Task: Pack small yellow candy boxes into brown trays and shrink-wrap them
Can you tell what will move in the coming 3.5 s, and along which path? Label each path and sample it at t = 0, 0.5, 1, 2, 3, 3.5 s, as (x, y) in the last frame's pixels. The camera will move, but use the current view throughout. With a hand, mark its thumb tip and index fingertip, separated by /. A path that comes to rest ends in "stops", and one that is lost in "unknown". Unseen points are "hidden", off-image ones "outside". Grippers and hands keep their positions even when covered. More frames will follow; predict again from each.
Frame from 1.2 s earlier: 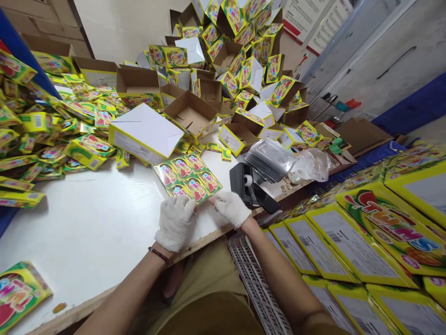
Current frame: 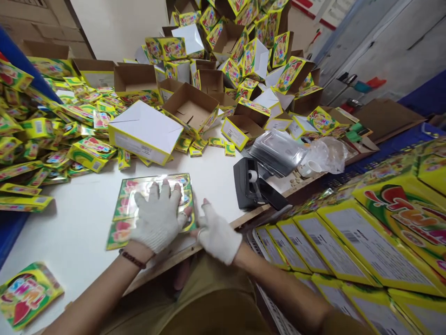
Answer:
plastic-wrapped tray of candy boxes: (151, 210) (145, 201) (150, 197) (150, 192) (148, 194) (147, 196)
left hand: (184, 204)/(177, 188) (183, 213)/(186, 195) (173, 222)/(176, 220) (172, 218)/(173, 217) (170, 221)/(176, 207) (179, 211)/(174, 211)
right hand: (191, 230)/(195, 198) (189, 178)/(185, 170) (229, 194)/(224, 185) (261, 212)/(264, 222) (178, 207)/(187, 215) (191, 208)/(193, 215)

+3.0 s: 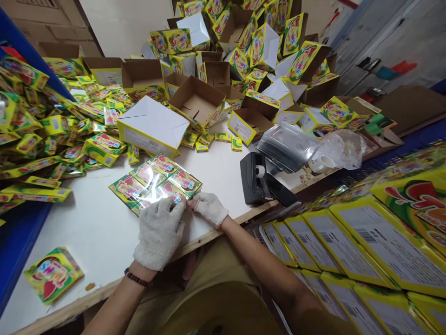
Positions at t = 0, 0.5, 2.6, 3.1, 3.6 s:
left hand: (177, 214)/(183, 201) (185, 205)/(181, 205) unknown
right hand: (185, 201)/(194, 209) (197, 202)/(200, 209) unknown

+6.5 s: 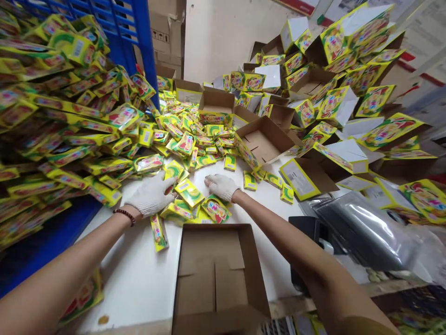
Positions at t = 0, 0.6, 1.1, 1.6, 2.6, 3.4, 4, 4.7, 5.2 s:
small yellow candy box: (84, 296) (84, 296) (77, 292) (94, 280) (122, 259) hidden hidden hidden hidden
stack of yellow candy boxes: hidden hidden (133, 334) (136, 324) (152, 302) (136, 322) (226, 281) (226, 299) (228, 302)
left hand: (175, 192)/(175, 183) (152, 282)/(158, 242) (107, 302)/(85, 272) (112, 332)/(137, 286) (117, 278)/(109, 262) (114, 292)/(132, 264) (153, 282)/(163, 255) (185, 246)/(181, 222) (170, 258)/(181, 245)
right hand: (207, 179)/(207, 181) outside (143, 331)/(138, 303) (155, 333)/(146, 316) (150, 322)/(171, 275) (142, 332)/(148, 283) (225, 291)/(215, 249) (215, 300)/(211, 277) (184, 283)/(182, 256)

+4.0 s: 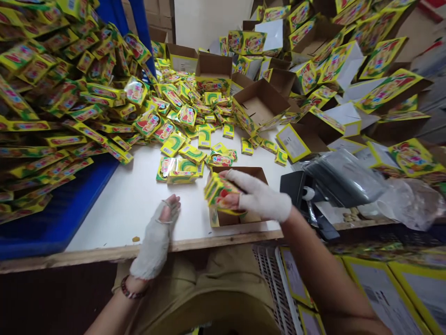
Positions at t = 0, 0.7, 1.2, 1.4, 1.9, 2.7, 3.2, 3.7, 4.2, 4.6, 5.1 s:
stack of yellow candy boxes: (222, 194) (224, 222) stops
stack of yellow candy boxes: hidden hidden (193, 193) (191, 169) (176, 180) (164, 202) (185, 181) (219, 201) (223, 203) stops
stack of yellow candy boxes: hidden hidden hidden hidden hidden hidden hidden hidden hidden (212, 160) (205, 153)
left hand: (169, 204)/(173, 196) (190, 189)/(185, 173) (179, 192)/(187, 178) (171, 177)/(151, 155) (145, 183)/(138, 169) (153, 180)/(164, 192) (134, 188)/(148, 178) (210, 198)/(209, 189) (196, 158)/(199, 148) (193, 141)/(189, 144) unknown
right hand: (222, 203)/(214, 183) (216, 225)/(212, 214) (191, 199)/(188, 188) (187, 174)/(193, 172) (174, 190)/(177, 179) (177, 207)/(161, 188) (186, 190)/(180, 167) (209, 198)/(219, 202) (219, 162)/(215, 164) (213, 165)/(211, 155) (204, 156)/(200, 153)

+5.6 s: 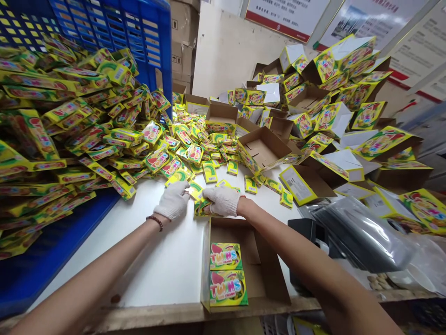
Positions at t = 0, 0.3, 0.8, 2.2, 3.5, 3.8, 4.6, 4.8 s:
stack of yellow candy boxes: (203, 206) (209, 205) (195, 182) (192, 190) (246, 236) (249, 237) (244, 235) (243, 235)
left hand: (191, 193)/(194, 195) (198, 193)/(201, 189) (201, 189)/(195, 182) (178, 198)/(175, 190) (253, 295)/(240, 262) (255, 297)/(241, 262) (253, 299)/(242, 265) (255, 303)/(242, 266)
right hand: (205, 210)/(205, 201) (213, 210)/(210, 202) (197, 176)/(195, 179) (194, 198)/(196, 183) (251, 230)/(253, 229) (255, 233)/(258, 233) (247, 236)/(251, 235) (248, 242)/(245, 236)

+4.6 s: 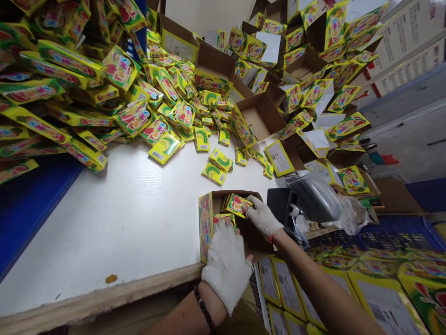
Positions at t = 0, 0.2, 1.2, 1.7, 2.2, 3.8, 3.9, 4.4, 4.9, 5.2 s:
brown cardboard tray with yellow sides and white base: (233, 226) (233, 226) (246, 229) (236, 227) (202, 235) stops
stack of yellow candy boxes: (238, 205) (237, 205) (224, 202) (205, 203) (180, 204) stops
stack of yellow candy boxes: hidden hidden hidden hidden hidden hidden (229, 148) (226, 173) (222, 174) (220, 175)
left hand: (247, 254)/(237, 229) (249, 256)/(236, 230) (218, 194)/(212, 183) (218, 201)/(201, 185) (162, 173)/(156, 166) (181, 154)/(177, 146) (164, 154)/(159, 149) (212, 172)/(216, 168) (231, 161)/(223, 162) (228, 168)/(222, 163)
right hand: (242, 206)/(243, 204) (241, 210)/(237, 205) (231, 200)/(229, 194) unknown

